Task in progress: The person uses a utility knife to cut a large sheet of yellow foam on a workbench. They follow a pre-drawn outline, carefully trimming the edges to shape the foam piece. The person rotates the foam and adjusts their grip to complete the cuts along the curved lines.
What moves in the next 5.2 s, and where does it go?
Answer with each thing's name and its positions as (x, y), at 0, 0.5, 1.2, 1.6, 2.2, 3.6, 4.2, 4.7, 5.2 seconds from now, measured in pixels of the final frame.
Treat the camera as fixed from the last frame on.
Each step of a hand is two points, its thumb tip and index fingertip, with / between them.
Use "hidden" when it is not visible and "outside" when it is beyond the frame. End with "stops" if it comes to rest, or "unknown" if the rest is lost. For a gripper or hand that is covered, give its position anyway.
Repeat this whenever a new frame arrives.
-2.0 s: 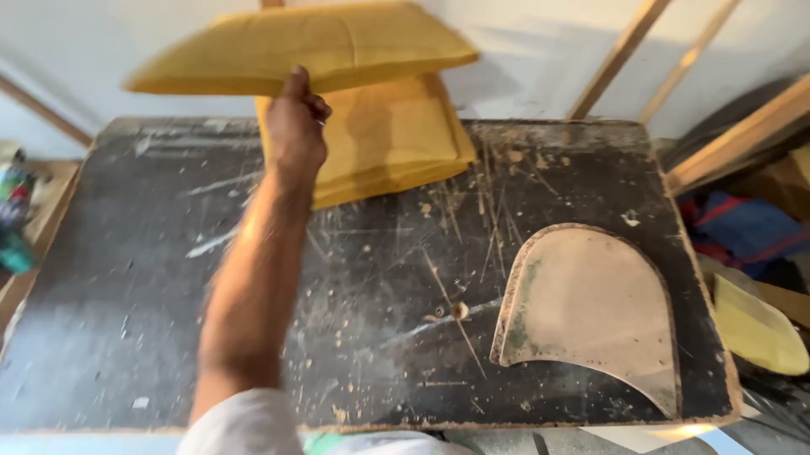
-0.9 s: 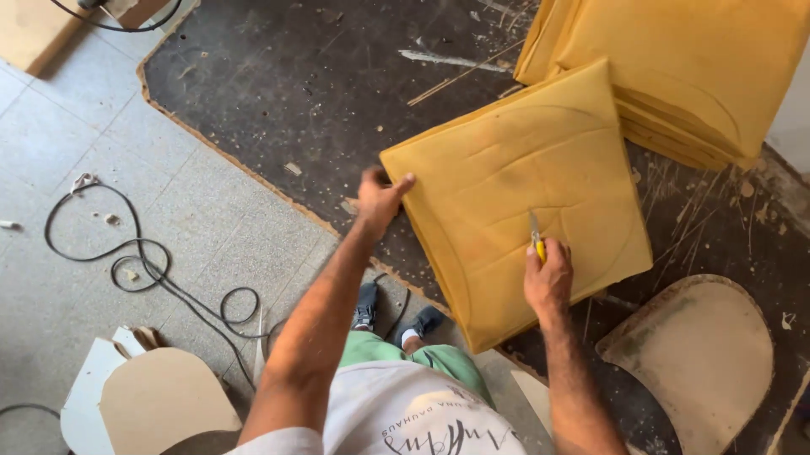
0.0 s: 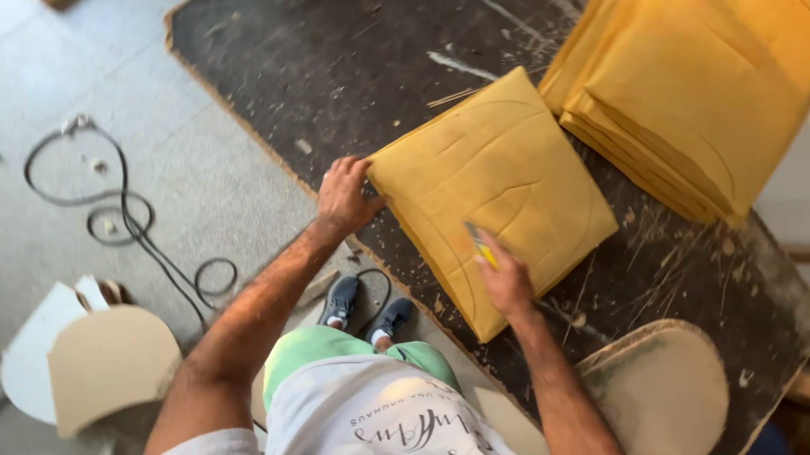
yellow foam sheet with drawn outline: (496, 200) (489, 202) (483, 202) (482, 199) (488, 195) (490, 197) (487, 200) (483, 196) (478, 197)
yellow utility knife: (486, 252) (405, 201) (409, 206) (427, 218) (459, 253) (481, 321) (491, 357) (406, 202) (398, 201)
left hand: (386, 203)/(372, 167) (399, 214)/(395, 165) (400, 211)/(396, 163) (400, 209)/(396, 161) (401, 210)/(396, 162) (454, 272)/(474, 233) (448, 266)/(462, 229) (402, 207)/(392, 165) (398, 209)/(390, 165)
right hand: (481, 256)/(481, 232) (410, 207)/(383, 189) (421, 218)/(400, 196) (436, 230)/(417, 207) (468, 269)/(454, 245) (479, 333)/(479, 305) (489, 363)/(485, 335) (416, 212)/(394, 191) (410, 211)/(388, 191)

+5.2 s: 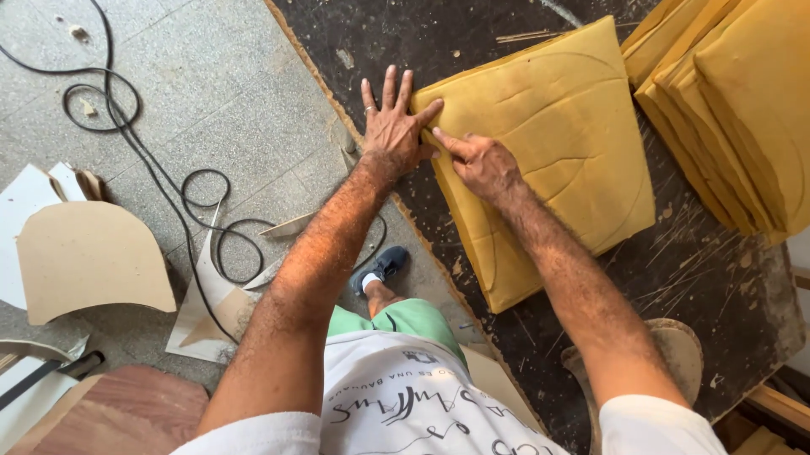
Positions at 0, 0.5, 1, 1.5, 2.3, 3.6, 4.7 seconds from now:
yellow utility knife: (442, 144) (451, 151) (484, 196) (492, 207) (478, 189) (500, 278) (471, 164)
left hand: (439, 153)/(441, 100) (445, 157)/(441, 99) (445, 158)/(442, 100) (468, 192)/(490, 153) (465, 201)/(490, 152) (480, 259)/(522, 237) (450, 206)/(452, 164)
right hand: (453, 159)/(433, 131) (461, 166)/(444, 136) (495, 217)/(482, 188) (499, 229)/(490, 200) (489, 208)/(475, 180) (500, 290)/(495, 264) (477, 186)/(468, 157)

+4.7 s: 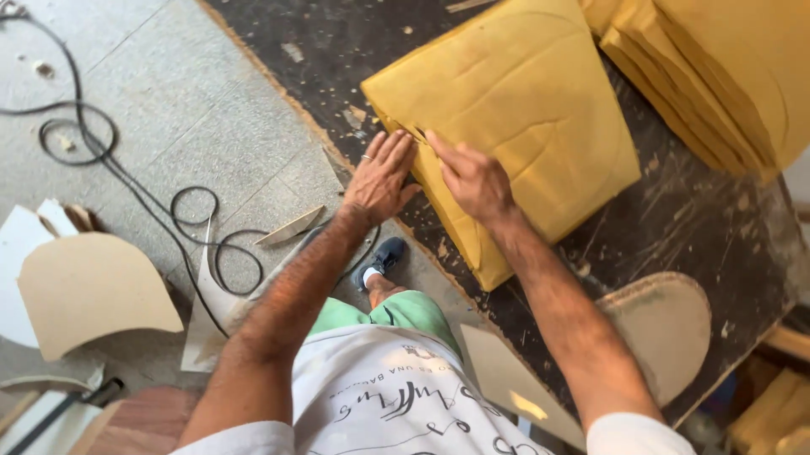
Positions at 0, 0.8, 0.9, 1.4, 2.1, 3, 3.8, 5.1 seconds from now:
yellow foam sheet with drawn outline: (506, 129) (500, 130) (502, 128) (503, 134) (503, 132) (506, 146) (381, 116) (392, 91)
yellow utility knife: (433, 143) (409, 131) (415, 132) (446, 166) (467, 195) (482, 302) (515, 250) (506, 132)
left hand: (424, 189)/(418, 146) (408, 140)/(397, 89) (409, 139)/(397, 89) (408, 143)/(395, 89) (451, 204)/(476, 152) (467, 233)/(501, 195) (313, 189)/(296, 190) (479, 124)/(511, 73)
right hand: (443, 165)/(429, 137) (425, 149)/(401, 121) (430, 153)/(406, 125) (459, 181)/(441, 157) (477, 217)/(460, 187) (480, 317)/(479, 287) (519, 233)/(542, 211) (507, 124)/(499, 100)

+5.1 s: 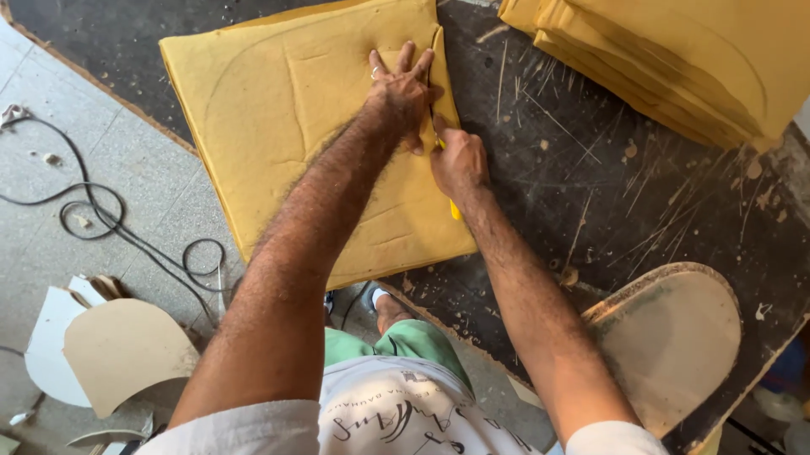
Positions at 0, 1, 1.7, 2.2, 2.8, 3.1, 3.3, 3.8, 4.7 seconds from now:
yellow foam sheet with drawn outline: (316, 142) (319, 148) (320, 144) (323, 145) (321, 140) (322, 146) (322, 144) (326, 146) (400, 156)
yellow utility knife: (443, 158) (467, 213) (486, 228) (518, 226) (441, 148) (452, 177) (477, 223) (508, 212) (561, 408)
curved yellow foam offcut: hidden hidden hidden hidden hidden hidden hidden (452, 127) (536, 341)
left hand: (413, 155)/(438, 94) (450, 183)/(462, 140) (449, 230)/(471, 166) (455, 214)/(466, 138) (436, 170)/(415, 109) (434, 170)/(416, 108) (435, 169)/(418, 108) (435, 172)/(416, 110) (404, 275)/(432, 221)
right hand: (441, 149)/(430, 126) (466, 219)/(460, 194) (500, 238)/(477, 211) (512, 222)/(493, 190) (444, 162)/(437, 130) (466, 190)/(451, 169) (486, 232)/(471, 205) (481, 207)/(509, 194) (535, 397)/(548, 393)

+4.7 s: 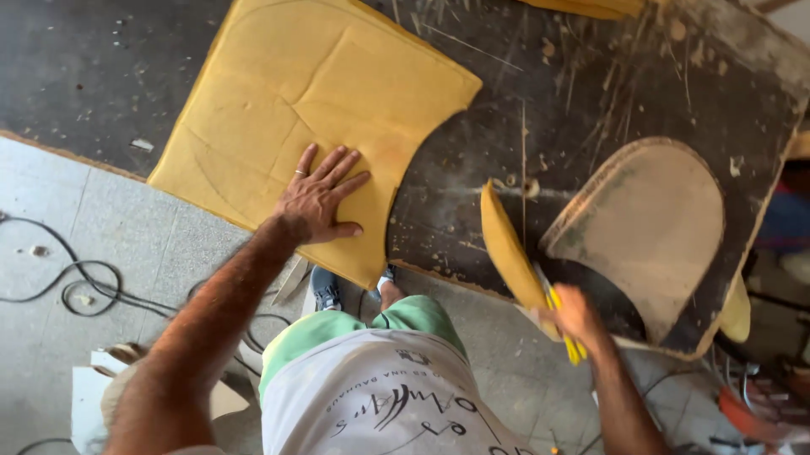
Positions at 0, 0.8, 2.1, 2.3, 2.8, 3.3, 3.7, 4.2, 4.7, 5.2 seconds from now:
yellow foam sheet with drawn outline: (316, 120) (328, 165) (345, 128) (342, 129) (314, 122) (303, 102) (296, 110) (297, 111) (291, 112) (289, 115)
yellow utility knife: (559, 316) (505, 393) (472, 295) (476, 290) (431, 250) (344, 229) (258, 218) (254, 208) (292, 231) (259, 207)
left hand: (361, 231)/(370, 173) (200, 169)/(232, 158) (453, 145)/(459, 122) (407, 284)/(393, 216) (322, 262)/(295, 236) (264, 213)/(239, 192) (260, 226)/(250, 157) (268, 224)/(254, 149) (264, 228)/(251, 150) (262, 230)/(249, 151)
right hand: (532, 314)/(545, 307) (495, 375)/(495, 380) (456, 286)/(461, 287) (463, 279)/(464, 277) (419, 249)/(421, 231) (337, 236)/(337, 198) (259, 222)/(234, 192) (257, 220)/(243, 191) (305, 240)/(280, 213) (273, 218)/(243, 190)

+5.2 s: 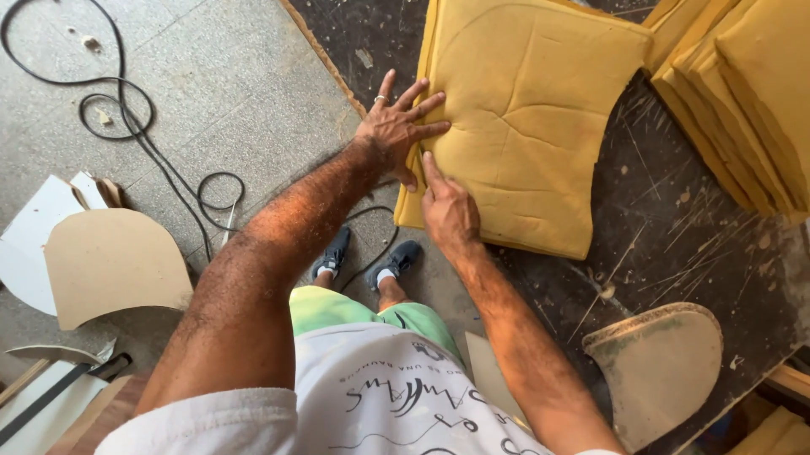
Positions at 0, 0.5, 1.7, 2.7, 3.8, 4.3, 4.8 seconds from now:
yellow foam sheet with drawn outline: (516, 126) (519, 123) (521, 123) (485, 129) (483, 131) (478, 132) (464, 134)
yellow utility knife: (428, 177) (432, 203) (477, 226) (429, 200) (433, 207) (443, 215) (410, 187)
left hand: (415, 197)/(452, 127) (417, 197)/(453, 127) (435, 184)/(408, 168) (404, 187)/(410, 192) (421, 209)/(417, 217) (412, 205)/(413, 218) (389, 168)/(383, 175)
right hand: (431, 193)/(427, 155) (437, 221)/(432, 187) (477, 252)/(485, 198) (447, 219)/(431, 197) (443, 214)/(430, 200) (453, 224)/(439, 210) (424, 199)/(413, 184)

